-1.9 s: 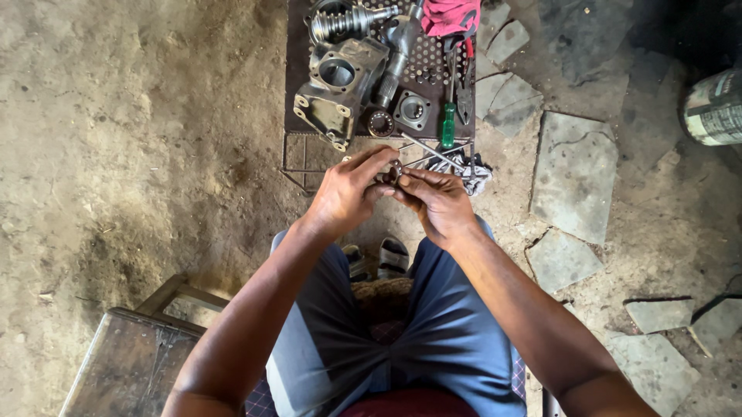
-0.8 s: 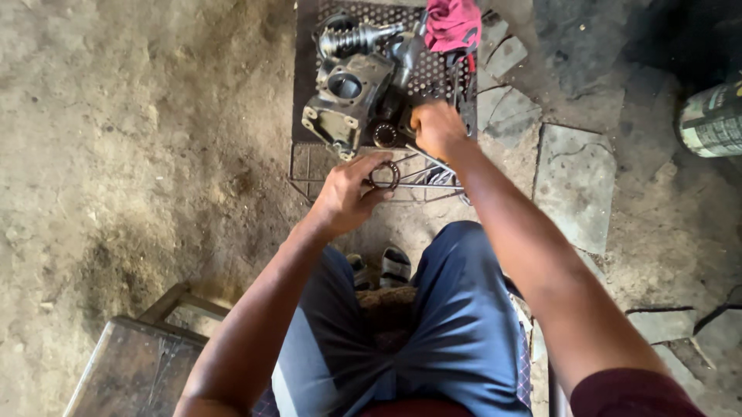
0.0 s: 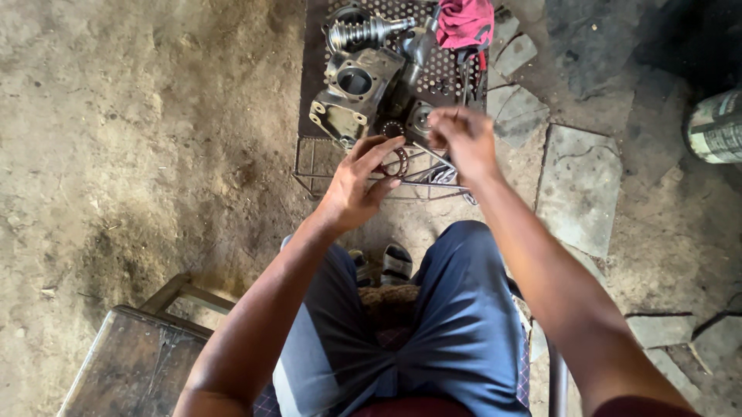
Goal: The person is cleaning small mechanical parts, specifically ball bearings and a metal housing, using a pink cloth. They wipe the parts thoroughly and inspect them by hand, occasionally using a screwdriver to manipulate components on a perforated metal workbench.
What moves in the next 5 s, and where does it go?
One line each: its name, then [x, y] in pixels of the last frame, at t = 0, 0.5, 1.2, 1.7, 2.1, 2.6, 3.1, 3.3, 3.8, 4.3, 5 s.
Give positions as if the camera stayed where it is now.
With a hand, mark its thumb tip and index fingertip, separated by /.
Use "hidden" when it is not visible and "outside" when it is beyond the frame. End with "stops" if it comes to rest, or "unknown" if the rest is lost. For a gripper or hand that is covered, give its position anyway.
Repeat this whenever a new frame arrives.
right hand: [435, 122]/[429, 121] [422, 170]/[415, 161] [420, 172]/[412, 162] [418, 175]/[412, 162] [418, 175]/[412, 162] [424, 172]/[410, 165] [418, 173]/[411, 165] stops

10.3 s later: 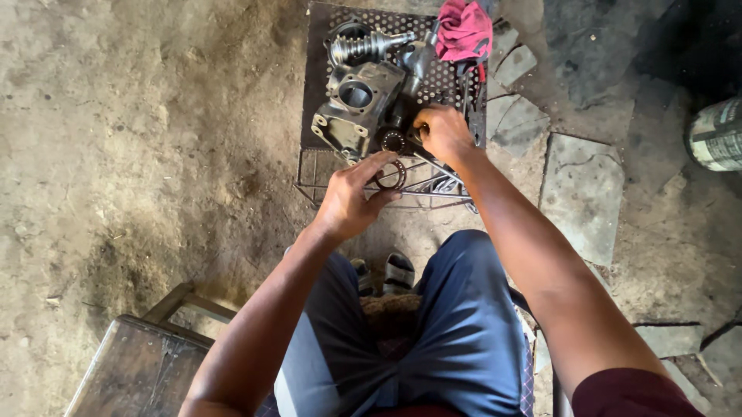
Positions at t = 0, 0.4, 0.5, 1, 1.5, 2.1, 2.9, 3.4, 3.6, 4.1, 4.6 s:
left hand: [399, 196]/[392, 152] [398, 195]/[392, 150] [398, 194]/[391, 150] [393, 194]/[402, 154] [404, 188]/[400, 142] [400, 190]/[399, 144] [392, 189]/[396, 145] [394, 188]/[396, 145] [389, 187]/[396, 145] [386, 189]/[396, 147] [384, 190]/[399, 149]
right hand: [423, 130]/[418, 122] [423, 133]/[419, 123] [424, 130]/[420, 121] [414, 178]/[408, 170] [419, 180]/[414, 167] [418, 184]/[411, 169] [416, 181]/[411, 173] stops

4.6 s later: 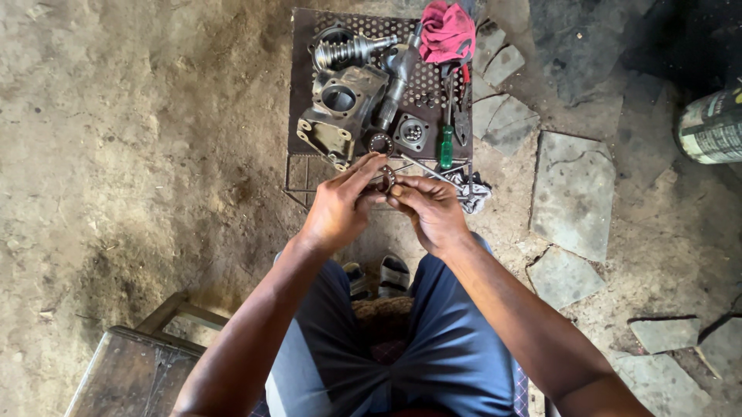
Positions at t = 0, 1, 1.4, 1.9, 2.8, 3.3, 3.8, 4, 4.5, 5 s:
left hand: [369, 197]/[381, 157] [379, 199]/[383, 160] [382, 201]/[384, 162] [380, 200]/[379, 159] [378, 195]/[373, 153] [377, 195]/[375, 152] [384, 195]/[384, 146] stops
right hand: [399, 191]/[395, 182] [398, 190]/[392, 184] [399, 189]/[392, 184] [404, 188]/[393, 186] [411, 132]/[405, 126] [419, 122]/[415, 117] [407, 180]/[399, 171] [409, 182]/[404, 171] [406, 187]/[402, 177] [408, 190]/[403, 180]

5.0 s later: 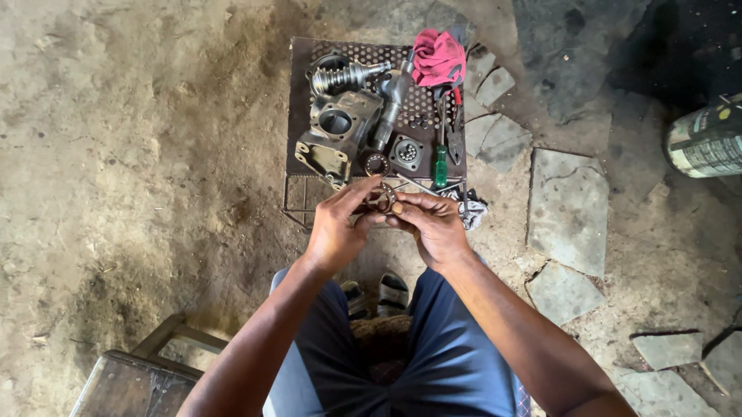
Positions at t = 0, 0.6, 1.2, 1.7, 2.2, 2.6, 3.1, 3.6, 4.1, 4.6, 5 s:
left hand: [380, 216]/[378, 175] [371, 215]/[379, 177] [378, 221]/[379, 174] [379, 217]/[376, 174] [373, 215]/[376, 173] [370, 217]/[375, 175] [373, 215]/[376, 175] [370, 215]/[377, 175] [379, 217]/[380, 175] [366, 215]/[376, 171] [362, 215]/[376, 171]

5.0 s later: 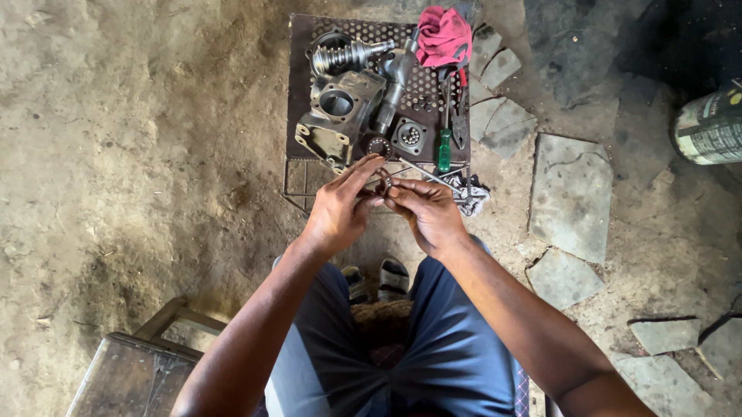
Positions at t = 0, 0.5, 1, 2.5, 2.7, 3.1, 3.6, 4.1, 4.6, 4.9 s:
ring-shaped ball bearing cage: [377, 182] [376, 183] [377, 186] [377, 191] [378, 192] [383, 200] [369, 181] [368, 178] stops
left hand: [363, 202]/[378, 157] [362, 202]/[378, 159] [360, 202]/[379, 163] [355, 204]/[382, 167] [357, 202]/[383, 169] [369, 214]/[387, 174] [368, 200]/[369, 158] [368, 194]/[368, 154] stops
right hand: [398, 192]/[391, 183] [397, 192]/[392, 183] [398, 192]/[393, 183] [398, 192]/[393, 185] [399, 192]/[393, 187] [402, 194]/[393, 195] [420, 143]/[413, 140] [409, 135]/[402, 128] stops

